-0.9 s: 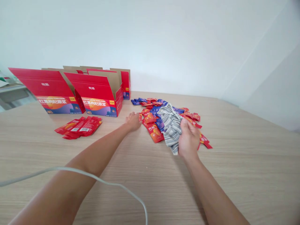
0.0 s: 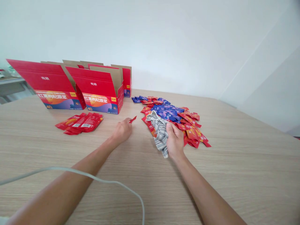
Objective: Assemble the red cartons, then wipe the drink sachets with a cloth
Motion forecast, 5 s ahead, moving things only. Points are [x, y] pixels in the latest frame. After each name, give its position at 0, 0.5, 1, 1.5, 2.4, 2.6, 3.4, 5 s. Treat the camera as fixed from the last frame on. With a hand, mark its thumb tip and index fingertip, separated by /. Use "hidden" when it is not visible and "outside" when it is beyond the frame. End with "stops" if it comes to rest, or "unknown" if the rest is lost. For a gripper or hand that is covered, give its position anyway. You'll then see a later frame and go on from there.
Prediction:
grey striped cloth: [160, 133] [152, 122] [135, 125] [150, 135] [131, 128] [138, 150] [186, 119] [155, 126]
red drink sachet: [133, 120] [147, 136] [139, 128] [131, 120] [120, 119] [118, 119] hidden hidden
red drink sachet: [151, 128] [151, 128] [151, 128] [151, 128] [151, 128] [151, 128] [151, 128] [143, 129]
left hand: [131, 124]/[134, 122] [148, 131]/[157, 125] [125, 115]/[143, 116] [131, 119]/[132, 113] [124, 118]/[133, 119] [122, 116]/[126, 113] unknown
right hand: [167, 121]/[163, 129] [152, 128]/[150, 118] [133, 140]/[127, 129] [160, 124]/[153, 127] [132, 139]/[127, 134] [138, 137]/[133, 146] [201, 113]/[195, 114] [159, 123]/[155, 118]

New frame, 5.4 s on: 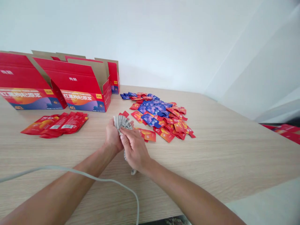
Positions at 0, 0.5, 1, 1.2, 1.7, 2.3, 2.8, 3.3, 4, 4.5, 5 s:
grey striped cloth: [123, 125] [140, 133] [134, 122] [129, 121] [130, 149] [154, 124] [163, 120] [150, 129] [144, 127] [122, 124] [134, 142]
red drink sachet: [124, 116] [119, 118] [113, 117] [111, 116] [105, 115] [39, 119] hidden hidden hidden hidden hidden
red drink sachet: hidden [126, 131] [126, 131] [126, 131] [126, 131] [126, 131] [134, 131] [136, 115] [131, 131] [123, 115] [123, 123]
left hand: [117, 118]/[125, 118] [121, 117]/[118, 112] [132, 120]/[138, 119] [124, 118]/[131, 119] [108, 113]/[106, 110] [59, 117]/[51, 111] [149, 142]/[152, 129] [143, 123]/[133, 111] [130, 125]/[133, 118] [113, 115]/[121, 111] [124, 116]/[124, 113]
right hand: [122, 135]/[115, 131] [146, 119]/[142, 121] [136, 126]/[132, 118] [128, 132]/[121, 123] [127, 134]/[122, 134] [160, 114]/[158, 113] [170, 111]/[165, 110] [156, 118]/[154, 118] [147, 121]/[143, 113] [120, 135]/[113, 130] [138, 123]/[134, 129]

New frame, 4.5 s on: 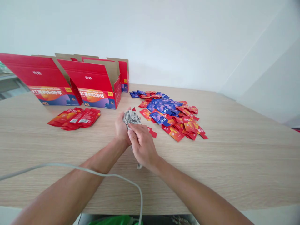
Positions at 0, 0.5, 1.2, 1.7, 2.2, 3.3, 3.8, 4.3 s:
grey striped cloth: [132, 120] [143, 138] [159, 111] [132, 142] [152, 129] [164, 121] [139, 117] [146, 136]
red drink sachet: [133, 111] [134, 118] [145, 122] [121, 111] hidden hidden hidden hidden
red drink sachet: [150, 132] [150, 132] [150, 132] [150, 132] [150, 132] [132, 116] [131, 116] [129, 117]
left hand: [123, 111]/[130, 108] [133, 112]/[134, 110] [135, 113]/[144, 110] [124, 109]/[126, 107] unknown
right hand: [130, 130]/[123, 125] [148, 120]/[143, 125] [160, 115]/[156, 107] [132, 132]/[124, 131] [159, 116]/[161, 129] [175, 110]/[168, 118] [137, 128]/[132, 122] [150, 117]/[145, 125]

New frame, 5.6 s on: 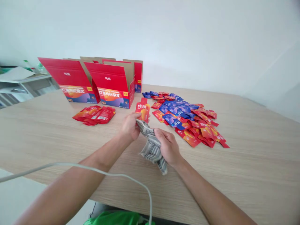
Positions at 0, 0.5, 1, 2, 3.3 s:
grey striped cloth: [153, 147] [179, 133] [200, 122] [182, 122] [167, 136]
red drink sachet: [142, 111] [95, 108] hidden hidden hidden
red drink sachet: [158, 116] [158, 116] [158, 116] [144, 120] [146, 126]
left hand: [140, 112]/[141, 110] [97, 103]/[91, 105] [151, 119]/[155, 112] [142, 112]/[150, 115] [148, 120]/[150, 117]

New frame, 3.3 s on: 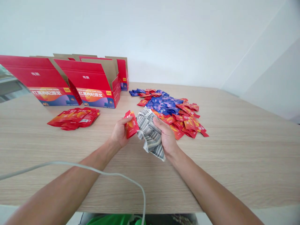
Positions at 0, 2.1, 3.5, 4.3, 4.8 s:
grey striped cloth: [151, 133] [190, 110] [176, 116] [151, 110] [143, 140]
red drink sachet: [131, 124] [57, 112] hidden hidden hidden
red drink sachet: hidden [165, 120] [154, 118] [145, 124] [130, 112]
left hand: [133, 118]/[135, 115] [65, 110]/[58, 109] [152, 117]/[150, 118] [141, 114]/[153, 112] [127, 113]/[134, 109]
right hand: [153, 117]/[148, 118] [209, 102]/[204, 103] [186, 109]/[179, 112] [148, 121]/[144, 113] [142, 126]/[137, 134]

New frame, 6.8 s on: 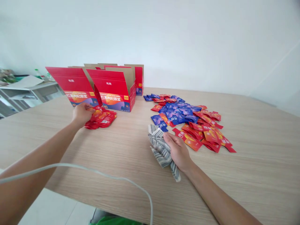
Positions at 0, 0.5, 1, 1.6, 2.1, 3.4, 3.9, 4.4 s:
grey striped cloth: [162, 149] [175, 135] [210, 125] [200, 128] [165, 121] [179, 136] [171, 118] [168, 117]
red drink sachet: [92, 111] [81, 116] stops
red drink sachet: [189, 140] [190, 136] [190, 134] [177, 127] [162, 118] [161, 121] [173, 121] hidden
left hand: [96, 111]/[93, 109] [134, 119]/[135, 116] [207, 155]/[199, 140] [169, 133]/[170, 132] [155, 116]/[172, 119] [155, 119]/[154, 114] [162, 119]/[176, 120] [158, 118]/[175, 119]
right hand: [163, 132]/[167, 145] [182, 122]/[181, 134] [231, 115]/[221, 125] [219, 117]/[211, 129] [161, 132]/[155, 125] [193, 121]/[184, 125] [166, 129]/[162, 120] [163, 130]/[159, 120]

